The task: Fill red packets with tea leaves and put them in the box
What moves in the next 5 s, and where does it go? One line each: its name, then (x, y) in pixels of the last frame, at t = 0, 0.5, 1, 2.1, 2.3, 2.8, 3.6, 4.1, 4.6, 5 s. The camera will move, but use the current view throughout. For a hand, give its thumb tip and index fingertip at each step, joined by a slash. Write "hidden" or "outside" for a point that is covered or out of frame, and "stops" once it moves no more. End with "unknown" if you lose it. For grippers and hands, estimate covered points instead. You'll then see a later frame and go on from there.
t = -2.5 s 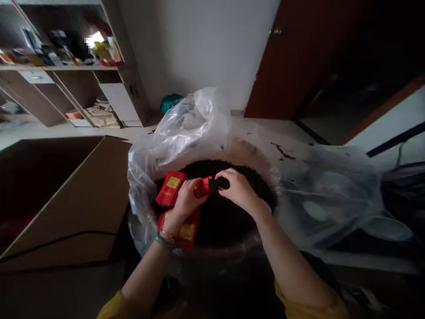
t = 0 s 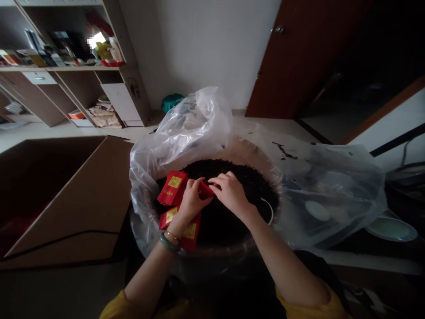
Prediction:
red tea packet with gold label: (204, 191) (205, 183) (212, 180) (212, 197) (213, 196) (213, 198) (211, 193) (210, 197) (206, 196) (205, 196)
black corded heat sealer: hidden hidden hidden hidden hidden hidden hidden hidden (234, 184) (235, 171)
left hand: (209, 197)/(205, 179) (211, 195)/(202, 175) (207, 190)/(203, 178) (221, 198)/(217, 192) (218, 194)/(216, 189) (214, 187)/(213, 185) (223, 198)/(215, 188) (220, 198)/(215, 190) (218, 194)/(213, 190) (217, 194)/(212, 189)
right hand: (211, 184)/(207, 182) (213, 179)/(213, 185) (224, 172)/(228, 180) (210, 184)/(209, 187) (213, 183)/(212, 184) (212, 181)/(214, 184) (212, 183)/(211, 184) (214, 181)/(212, 180) (236, 192)/(236, 185) (234, 179)/(233, 170)

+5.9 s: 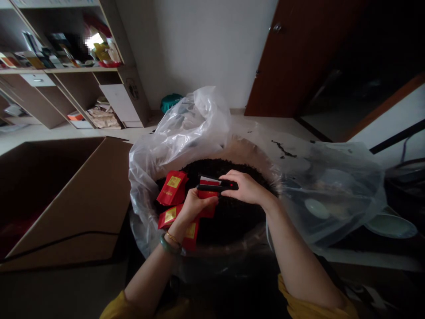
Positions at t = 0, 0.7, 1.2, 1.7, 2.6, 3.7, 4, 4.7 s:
red tea packet with gold label: (207, 199) (208, 200) (207, 201) (208, 203) (180, 211) (163, 214) stops
red tea packet with gold label: (172, 187) (172, 187) (172, 187) (172, 187) (173, 185) (209, 188) (208, 191) (211, 182)
black corded heat sealer: (217, 184) (217, 182) (219, 180) (235, 185) (241, 185) stops
left hand: (220, 198)/(215, 193) (221, 199)/(216, 193) (212, 186)/(211, 186) (203, 182)/(203, 192) (176, 183)/(174, 184) (205, 186)/(206, 193) (206, 189)/(207, 190) (205, 183)/(205, 180)
right hand: (222, 192)/(215, 180) (222, 189)/(216, 181) (224, 188)/(219, 177) (226, 180)/(224, 180) (193, 205)/(192, 205) (217, 175)/(209, 167) (213, 179)/(216, 185) (211, 183)/(213, 185)

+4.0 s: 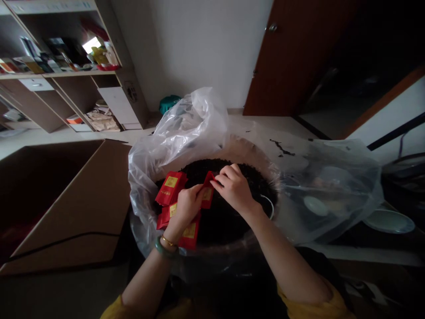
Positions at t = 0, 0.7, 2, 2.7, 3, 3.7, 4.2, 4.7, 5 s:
red tea packet with gold label: (207, 191) (210, 182) (204, 179) (204, 187) (199, 183) (196, 184) (195, 184) (204, 185) (205, 186)
left hand: (205, 189)/(206, 190) (204, 183)/(203, 180) (201, 190)/(191, 171) (204, 194)/(207, 178) (197, 190)/(200, 176) (197, 190)/(194, 177) (195, 191)/(193, 177) (203, 193)/(204, 179) (206, 192)/(206, 179)
right hand: (212, 179)/(215, 185) (210, 183)/(212, 185) (216, 171)/(209, 183) (206, 178)/(197, 192) (224, 163)/(210, 182) (213, 216)/(198, 195) (215, 200)/(207, 193) (217, 181)/(213, 176) (215, 183)/(211, 170)

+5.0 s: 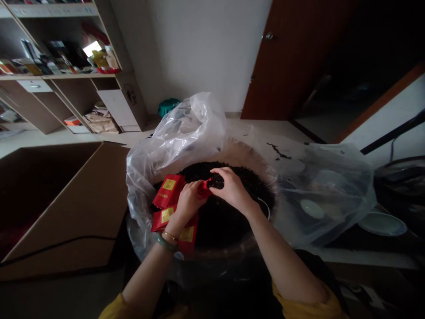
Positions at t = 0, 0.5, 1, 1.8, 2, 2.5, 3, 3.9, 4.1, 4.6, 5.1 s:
red tea packet with gold label: (203, 189) (201, 188) (197, 188) (205, 196) (205, 197) (205, 199) (210, 201) stops
black corded heat sealer: hidden hidden hidden hidden hidden hidden hidden hidden (237, 184) (232, 172) (216, 185)
left hand: (204, 195)/(204, 182) (206, 194)/(201, 181) (205, 190)/(195, 174) (207, 187)/(207, 185) (204, 184)/(204, 185) (206, 185)/(205, 187) (218, 199)/(215, 190) (220, 198)/(214, 194) stops
right hand: (213, 186)/(209, 173) (208, 180)/(201, 172) (209, 186)/(204, 175) (213, 184)/(211, 187) (213, 186)/(212, 186) (212, 190)/(213, 190) (210, 188)/(217, 191) (222, 179)/(223, 175) (234, 192)/(233, 181) (230, 180)/(228, 169) (219, 190)/(212, 184)

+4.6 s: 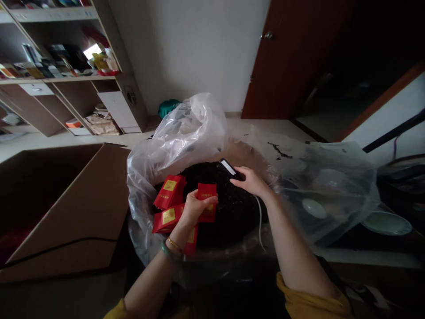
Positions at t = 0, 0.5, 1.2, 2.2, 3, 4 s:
red tea packet with gold label: (207, 202) (209, 204) (210, 205) (208, 207) (187, 203) (185, 211)
black corded heat sealer: (233, 172) (217, 186) (217, 185) (215, 185) (231, 180) (237, 192)
left hand: (219, 197)/(213, 193) (222, 198)/(216, 195) (222, 198)/(216, 195) (220, 196)/(214, 194) (193, 181)/(188, 193) (171, 193)/(175, 195)
right hand: (231, 180)/(229, 169) (220, 191)/(213, 184) (222, 190)/(214, 180) (220, 191)/(213, 183) (232, 185)/(226, 175) (196, 195)/(198, 199)

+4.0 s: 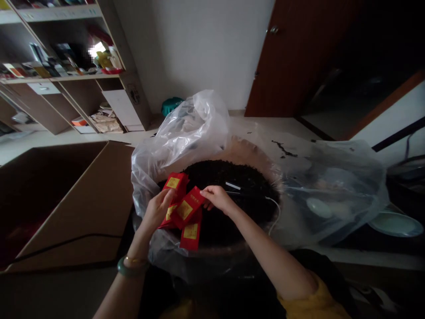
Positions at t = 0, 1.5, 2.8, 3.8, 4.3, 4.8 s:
stack of red tea packets: (171, 217) (175, 213) (182, 214) hidden hidden hidden
left hand: (174, 190)/(178, 192) (198, 225)/(197, 195) (187, 220)/(188, 184) (90, 207)/(87, 186) (166, 199)/(160, 186) (162, 200)/(161, 189)
right hand: (199, 192)/(200, 196) (195, 206)/(195, 206) (194, 211)/(198, 200) (76, 193)/(86, 189) (194, 208)/(196, 204) (193, 212)/(193, 209)

